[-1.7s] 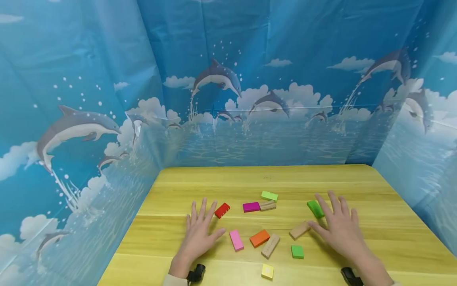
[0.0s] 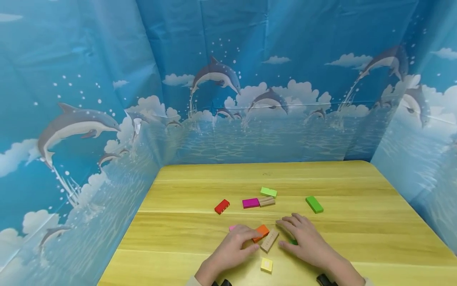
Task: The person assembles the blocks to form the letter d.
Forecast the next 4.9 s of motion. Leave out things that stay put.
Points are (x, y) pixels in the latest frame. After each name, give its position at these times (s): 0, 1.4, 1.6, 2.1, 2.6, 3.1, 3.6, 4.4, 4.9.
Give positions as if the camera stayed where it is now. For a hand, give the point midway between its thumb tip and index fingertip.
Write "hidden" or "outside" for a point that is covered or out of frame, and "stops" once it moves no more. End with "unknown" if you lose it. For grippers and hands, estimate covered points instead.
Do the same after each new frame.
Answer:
plain wooden block: (270, 241) (275, 239) (277, 239) (281, 241) (281, 242) stops
left hand: (271, 240) (285, 239) (287, 238) (291, 240) stops
right hand: (286, 232) (286, 239) (287, 239) (290, 240) (290, 242) (289, 238) (299, 222) (304, 232) (306, 234)

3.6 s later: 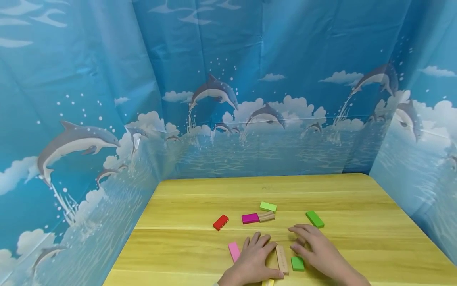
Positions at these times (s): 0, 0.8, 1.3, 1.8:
right hand: (299, 236) (305, 246) (307, 249) (306, 245)

